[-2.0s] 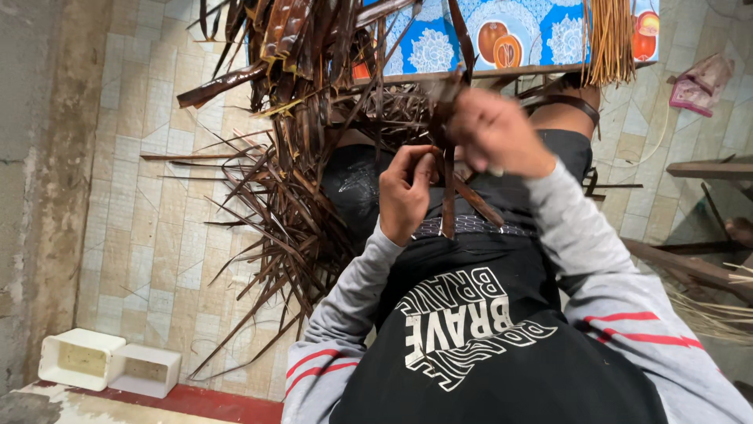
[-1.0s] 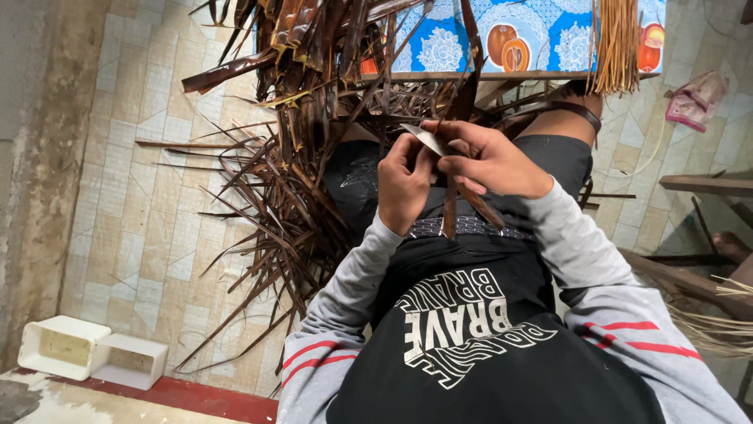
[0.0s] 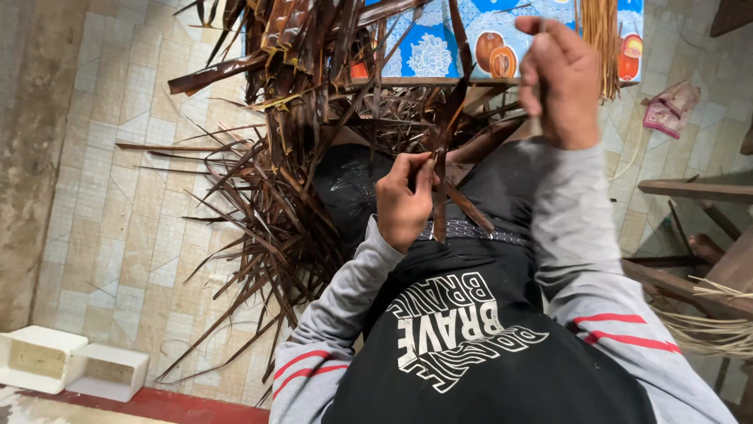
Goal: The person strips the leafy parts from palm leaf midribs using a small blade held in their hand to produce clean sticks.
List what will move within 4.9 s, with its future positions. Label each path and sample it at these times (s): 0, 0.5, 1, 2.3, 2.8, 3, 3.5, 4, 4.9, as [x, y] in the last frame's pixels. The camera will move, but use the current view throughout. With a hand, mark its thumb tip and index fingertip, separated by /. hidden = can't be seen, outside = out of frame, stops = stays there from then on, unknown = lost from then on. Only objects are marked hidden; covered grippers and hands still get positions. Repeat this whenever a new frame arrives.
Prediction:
small knife: [529, 65] [529, 66] [519, 108] [617, 40] [606, 40] [589, 39] [465, 112] [451, 99] [460, 132]
long brown palm leaflet with midrib: hidden hidden hidden hidden outside outside outside [492, 29] [514, 38]
left hand: [431, 159]/[433, 156] [426, 159]/[431, 156] [427, 158]/[430, 156] [367, 55]/[371, 3] [349, 52]/[335, 11] [342, 49]/[345, 24] [401, 81]/[401, 48] [438, 106]/[443, 95] [446, 114]/[430, 143]
right hand: [522, 48]/[504, 34] [511, 78]/[494, 44] [500, 94]/[477, 73] [607, 53]/[608, 58] [590, 57]/[607, 52] [577, 49]/[581, 44] [457, 121]/[453, 106] [460, 123]/[458, 78] [475, 156]/[462, 111]

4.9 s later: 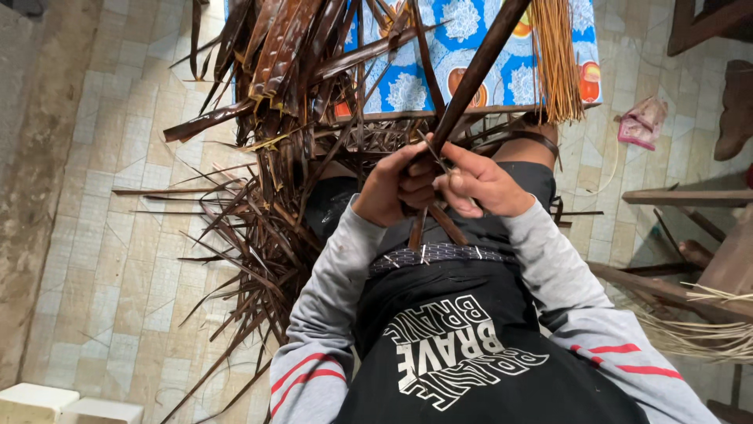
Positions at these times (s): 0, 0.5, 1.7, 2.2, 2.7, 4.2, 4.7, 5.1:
small knife: [438, 159] [448, 144] [508, 107] [460, 109] [459, 103] [531, 103] [512, 118] [480, 127]
long brown palm leaflet with midrib: [476, 73] [488, 65] [522, 80] [485, 95] [499, 91] [507, 96] [502, 91] [499, 92]
left hand: [424, 143]/[412, 170] [436, 150]/[428, 178] [427, 180]/[416, 208] [451, 169]/[444, 133] [410, 171]/[421, 166] [411, 171]/[419, 162] [397, 179]/[400, 171] [424, 170]/[434, 160]
right hand: [454, 179]/[437, 140] [463, 164]/[451, 129] [498, 125]/[496, 142] [461, 134]/[453, 122] [462, 129]/[451, 111] [504, 123]/[503, 124] [505, 126]/[499, 92] [486, 145]/[475, 114]

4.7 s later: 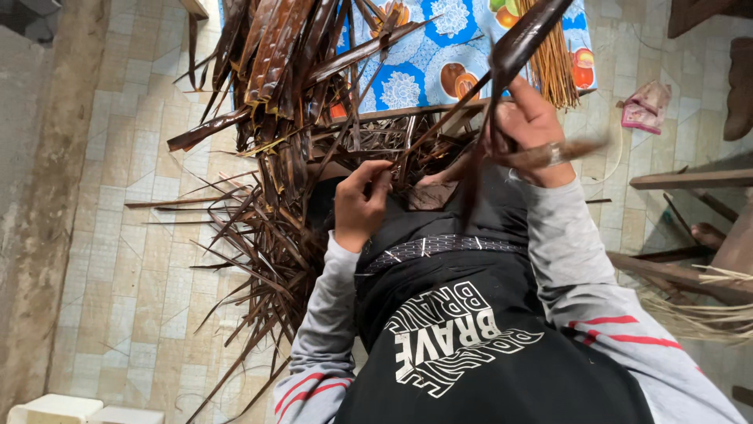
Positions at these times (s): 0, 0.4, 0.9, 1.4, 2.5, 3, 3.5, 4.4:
small knife: [499, 106] [469, 117] [454, 132] [458, 134] [451, 150] [436, 128] [507, 86] [468, 145]
long brown palm leaflet with midrib: [488, 80] [485, 81] [472, 83] [469, 84] [403, 113] [409, 126] [494, 84] [474, 88]
left hand: [391, 174]/[394, 165] [416, 162]/[425, 152] [426, 160]/[434, 141] [420, 163]/[429, 144] [377, 156]/[380, 149] [401, 159]/[393, 145] [393, 169]/[393, 160] [423, 182]/[425, 163]
right hand: [493, 113]/[485, 81] [477, 134]/[464, 105] [460, 148]/[454, 116] [464, 151]/[444, 105] [457, 169]/[459, 140] [446, 149]/[429, 114] [509, 108]/[482, 71] [469, 153]/[457, 114]

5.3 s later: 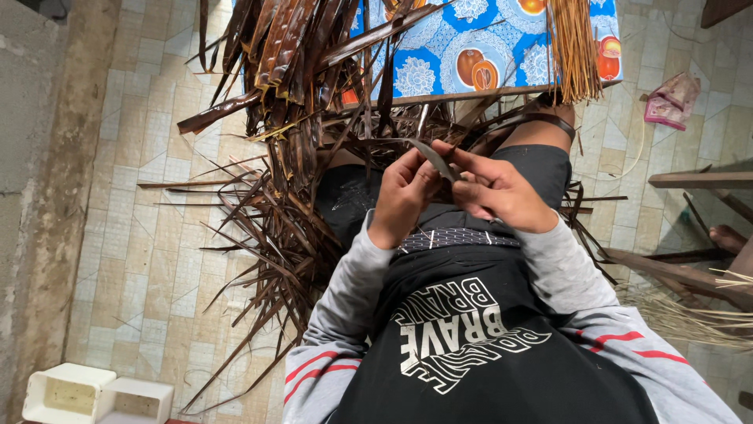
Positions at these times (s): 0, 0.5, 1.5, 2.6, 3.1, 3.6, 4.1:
small knife: [439, 165] [473, 117] [505, 113] [480, 138] [470, 123] [511, 87] [513, 85]
long brown palm leaflet with midrib: [453, 147] [499, 75] [504, 82] [502, 91] [509, 85] [526, 77] [522, 78]
left hand: [436, 159]/[447, 158] [441, 163]/[441, 160] [439, 177]/[437, 166] [433, 177]/[437, 172] [455, 159]/[462, 133] [444, 172]/[451, 152] [436, 170]/[444, 153]
right hand: [457, 186]/[439, 144] [479, 138]/[466, 111] [508, 124]/[505, 80] [483, 151]/[464, 118] [473, 151]/[464, 112] [503, 118]/[488, 82] [511, 112]/[496, 71]

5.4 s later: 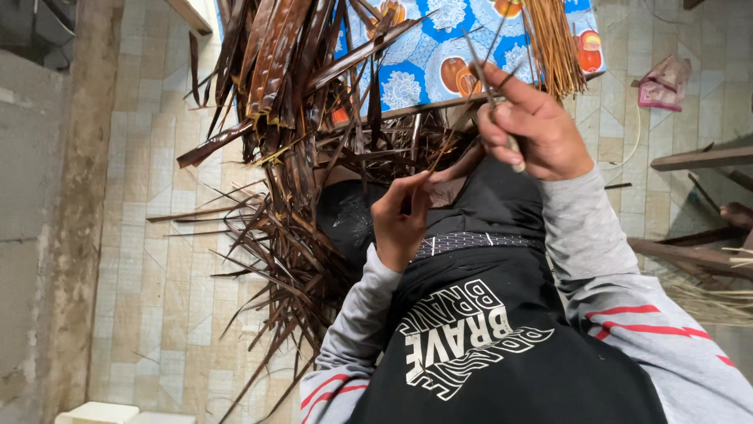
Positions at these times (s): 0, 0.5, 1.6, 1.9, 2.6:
small knife: [488, 92] [505, 87] [423, 138] [475, 73] [458, 83]
long brown palm leaflet with midrib: [480, 77] [531, 79] [470, 66] [471, 70] [467, 63]
left hand: [425, 183]/[429, 172] [417, 185]/[417, 174] [411, 168]/[411, 158] [408, 194]/[405, 184] [408, 181]/[405, 163]
right hand: [500, 113]/[481, 61] [510, 108]/[498, 53] [447, 167]/[426, 119] [488, 101]/[459, 66] [468, 115]/[448, 73]

